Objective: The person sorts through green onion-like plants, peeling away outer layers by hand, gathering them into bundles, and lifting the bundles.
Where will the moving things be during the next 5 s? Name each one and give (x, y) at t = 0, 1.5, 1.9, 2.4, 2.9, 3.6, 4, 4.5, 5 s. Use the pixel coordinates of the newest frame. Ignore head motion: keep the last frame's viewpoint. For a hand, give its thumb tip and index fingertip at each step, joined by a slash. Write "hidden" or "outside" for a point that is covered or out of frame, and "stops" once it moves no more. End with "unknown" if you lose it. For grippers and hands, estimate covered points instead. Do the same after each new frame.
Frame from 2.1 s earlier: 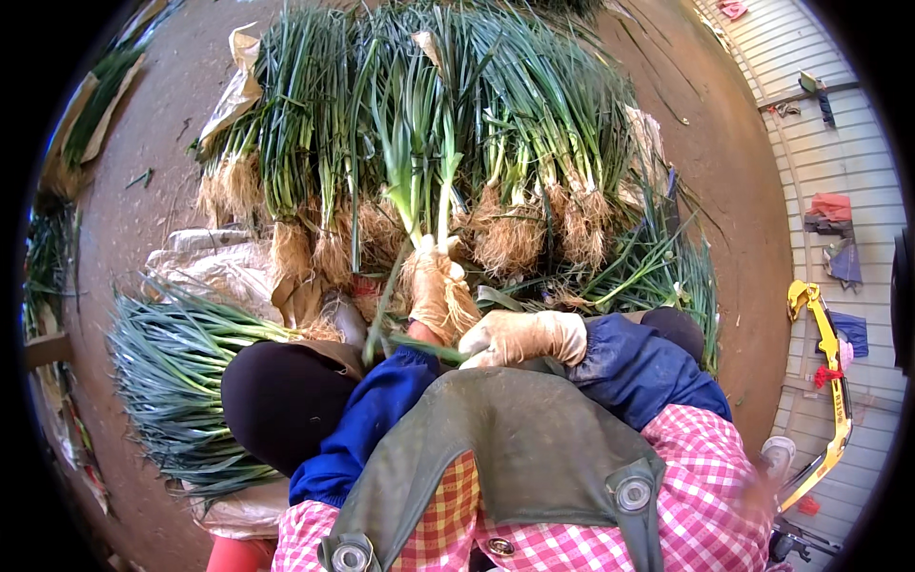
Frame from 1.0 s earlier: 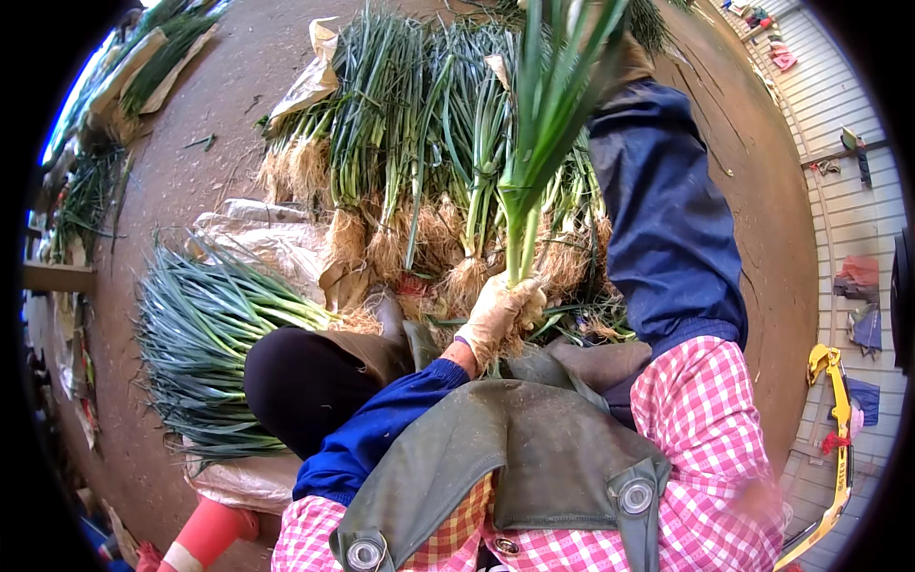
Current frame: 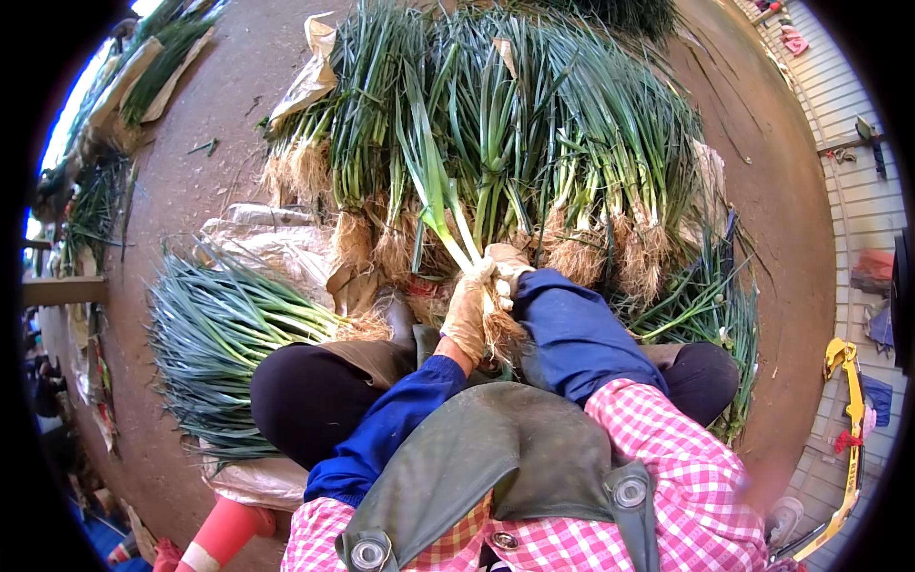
bunch of green onions: (440, 212) (467, 216) (470, 224) (466, 216) (464, 215) (482, 210) (474, 216) (479, 207) (479, 215)
left hand: (490, 261)/(499, 269) (515, 271)/(518, 268) (511, 269)/(514, 267) (504, 262)/(503, 261) (508, 265)/(509, 258) (522, 278)/(520, 265) (511, 271)/(510, 258) (518, 280)/(505, 258) (515, 281)/(503, 261)
right hand: (481, 265)/(490, 265) (513, 198)/(515, 197) (517, 192)/(513, 198) (554, 258)/(546, 267) (521, 228)/(516, 239) (511, 197)/(507, 214) (510, 223)/(505, 228) (534, 266)/(540, 269) (511, 256)/(513, 262)

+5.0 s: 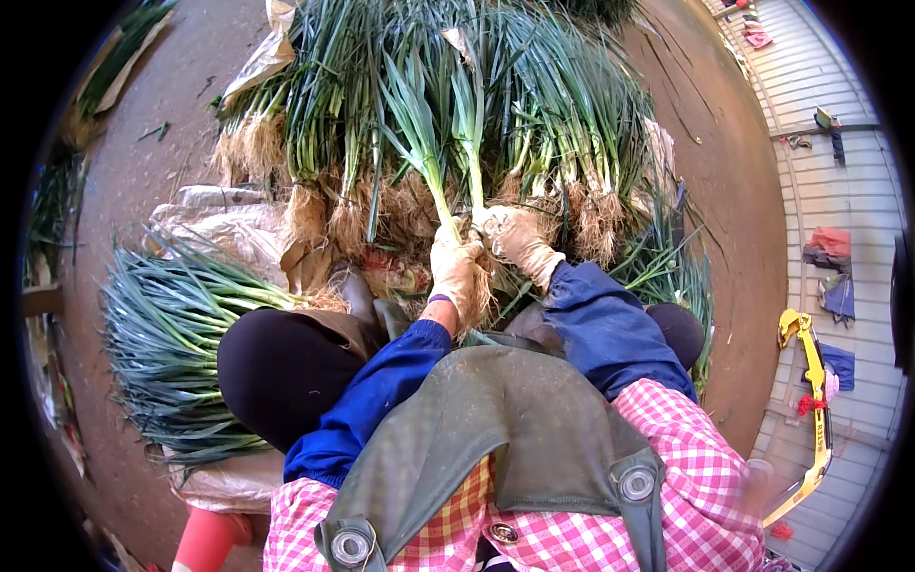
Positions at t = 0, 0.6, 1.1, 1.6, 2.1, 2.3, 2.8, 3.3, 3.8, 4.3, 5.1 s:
bunch of green onions: (450, 174) (454, 173) (450, 171) (448, 172) (456, 180) (465, 178) (469, 176) (466, 178) (463, 173) (457, 176) (467, 174)
right hand: (480, 218)/(481, 225) (471, 179)/(493, 187) (469, 169)/(473, 171) (502, 304)/(507, 296) (468, 231)/(464, 240) (474, 233)/(473, 242) (479, 242)/(476, 250) (480, 239)/(484, 248) (482, 229)/(473, 227) (461, 165)/(481, 185) (440, 232)/(452, 227)

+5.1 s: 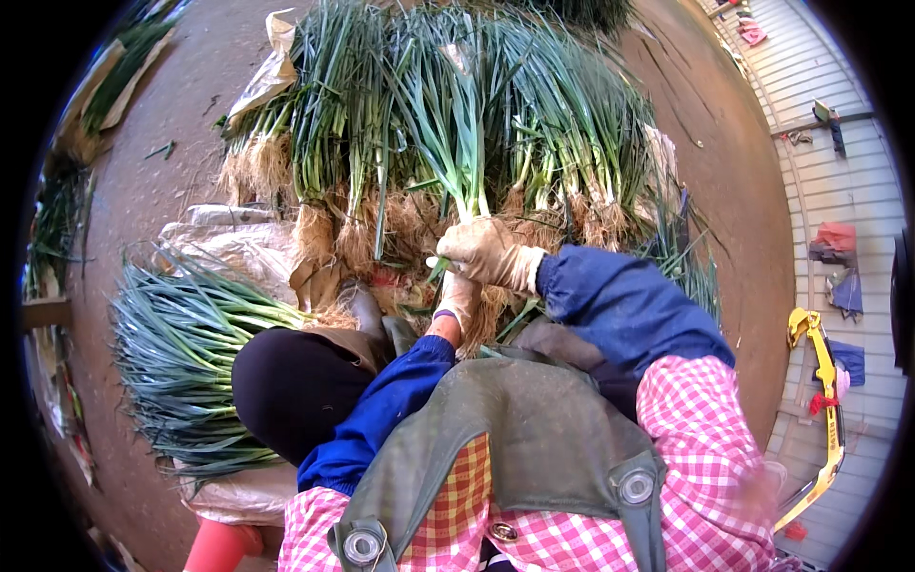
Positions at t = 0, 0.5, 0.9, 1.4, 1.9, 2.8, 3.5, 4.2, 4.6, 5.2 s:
bunch of green onions: (466, 193) (463, 187) (449, 189) (456, 204) (462, 200) (463, 178) (462, 212) (463, 224) (448, 218) (435, 230)
left hand: (485, 252)/(486, 246) (474, 247)/(480, 249) (463, 241)/(470, 244) (481, 248)/(488, 244) (483, 241)/(494, 235) (460, 216)/(473, 213) (496, 255)/(498, 252) (483, 272)/(490, 264) (491, 269)/(496, 261) (486, 278)/(495, 273)
right hand: (442, 251)/(453, 247) (513, 245)/(507, 254) (471, 242)/(485, 233) (478, 285)/(482, 280) (481, 272)/(472, 267) (478, 227)/(492, 223) (497, 233)/(488, 235) (479, 204)/(483, 213) (583, 331)/(587, 332) (467, 207)/(474, 207)

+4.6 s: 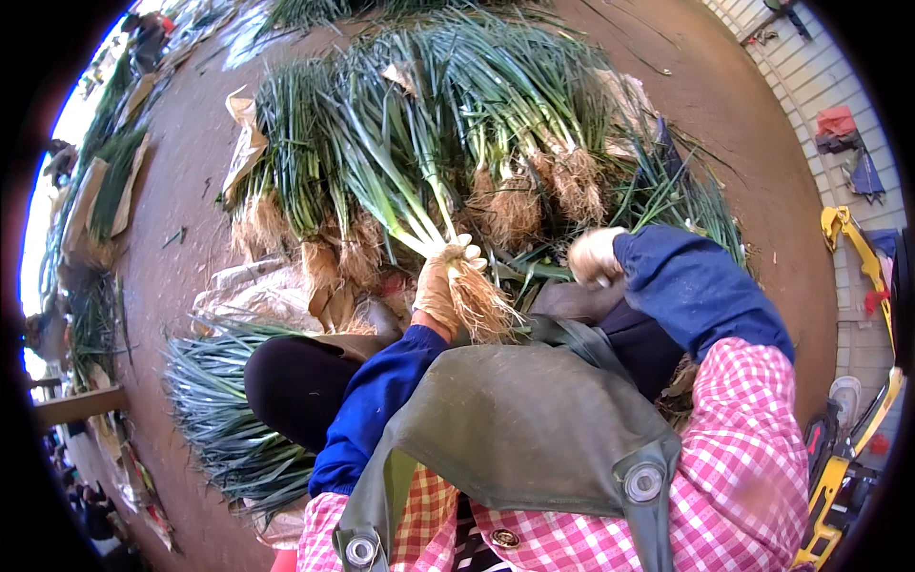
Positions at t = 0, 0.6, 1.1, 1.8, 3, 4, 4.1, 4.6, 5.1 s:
bunch of green onions: (415, 212) (410, 226) (422, 220) (406, 218) (463, 207) (436, 204) (437, 201) (443, 201) (447, 203)
left hand: (466, 244)/(472, 236) (468, 254)/(477, 248) (462, 253)/(470, 249) (436, 288)/(454, 275) (497, 254)/(501, 254) (481, 243)/(485, 245) (477, 236)/(486, 242) (464, 225)/(475, 229) (467, 216)/(485, 226)
right hand: (586, 281)/(591, 280) (440, 200)/(450, 198) (512, 279)/(519, 272) outside (490, 200)/(500, 213) (480, 206)/(481, 207) (479, 208)/(480, 208) (490, 230)/(500, 240) (476, 232)/(480, 231)

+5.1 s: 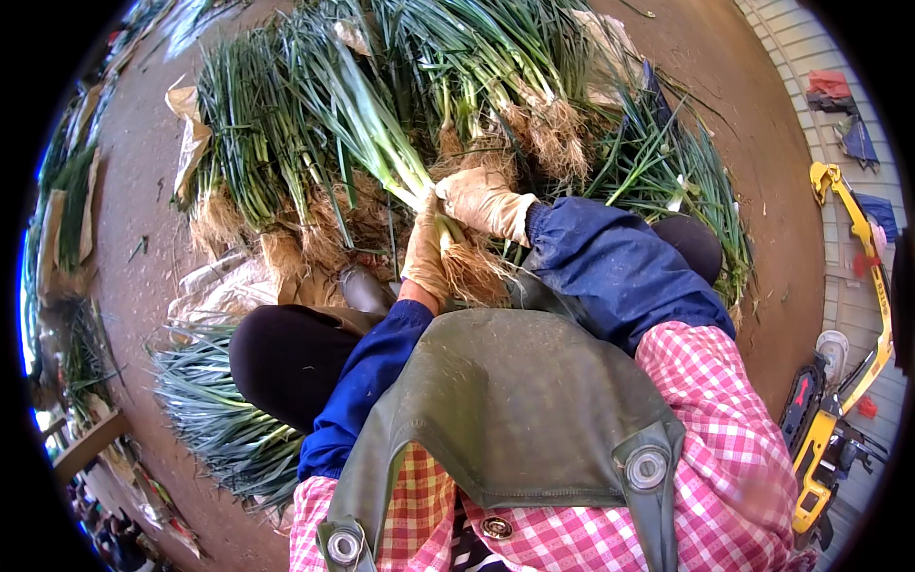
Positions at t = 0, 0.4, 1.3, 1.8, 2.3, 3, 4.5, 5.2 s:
bunch of green onions: (406, 174) (397, 177) (431, 149) (443, 144) (419, 156) (423, 158) (436, 162) (432, 149)
thin green onion: hidden hidden hidden hidden hidden hidden (499, 114) (474, 96)
left hand: (430, 188)/(452, 196) (435, 182)/(451, 180) (459, 171)/(478, 172) (496, 178)/(503, 174) (474, 180)/(485, 174) (483, 189)/(486, 185) (472, 192)/(488, 186) (456, 181)/(467, 177)
right hand: (443, 203)/(447, 200) (489, 250)/(496, 244) (479, 250)/(483, 254) (569, 95)/(578, 97) (519, 116)/(531, 119) (461, 137)/(454, 133) (494, 99)/(482, 111) (525, 172)/(522, 199)

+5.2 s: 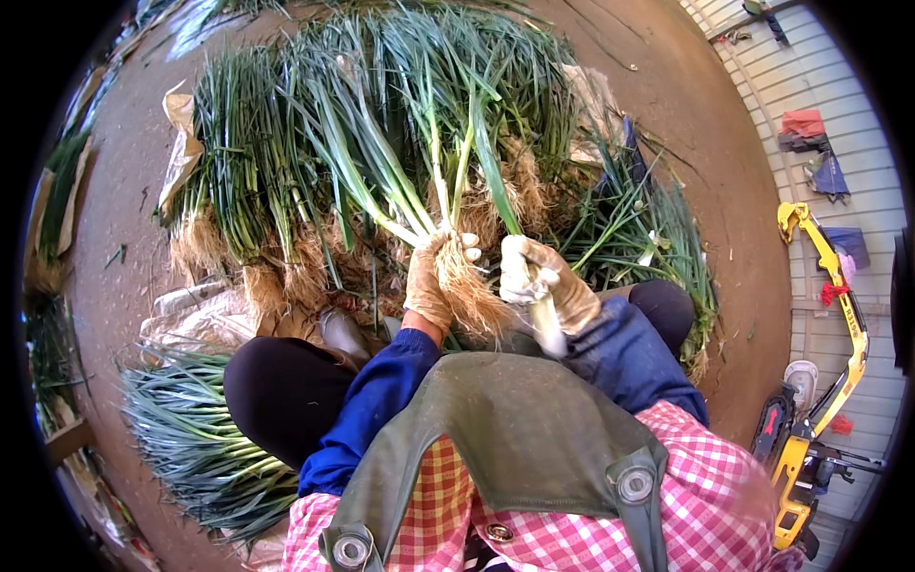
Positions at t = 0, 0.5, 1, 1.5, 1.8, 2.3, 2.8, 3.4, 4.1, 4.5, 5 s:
bunch of green onions: (422, 203) (417, 213) (433, 211) (423, 217) (421, 217) (416, 229) (421, 213) (386, 207) (406, 219) (403, 217) (418, 220)
thin green onion: (466, 154) (476, 170) (502, 190) (705, 172) hidden hidden hidden hidden hidden hidden hidden
left hand: (443, 237)/(452, 233) (463, 251)/(470, 245) (475, 248)/(482, 246) (463, 245)/(476, 244) (455, 242)/(470, 242) (450, 251)/(464, 255) (458, 245)/(467, 241) (434, 230)/(438, 223) (450, 249)/(458, 246) (446, 253)/(455, 251) (471, 253)/(475, 252)
right hand: (513, 234)/(508, 259) (452, 209)/(455, 203) (499, 212)/(488, 222) (723, 234)/(716, 242) (704, 266)/(711, 261) (454, 274)/(460, 267) (495, 246)/(508, 255) (519, 219)/(525, 216) (455, 219)/(453, 231) (473, 183)/(473, 189) (427, 170)/(426, 177)

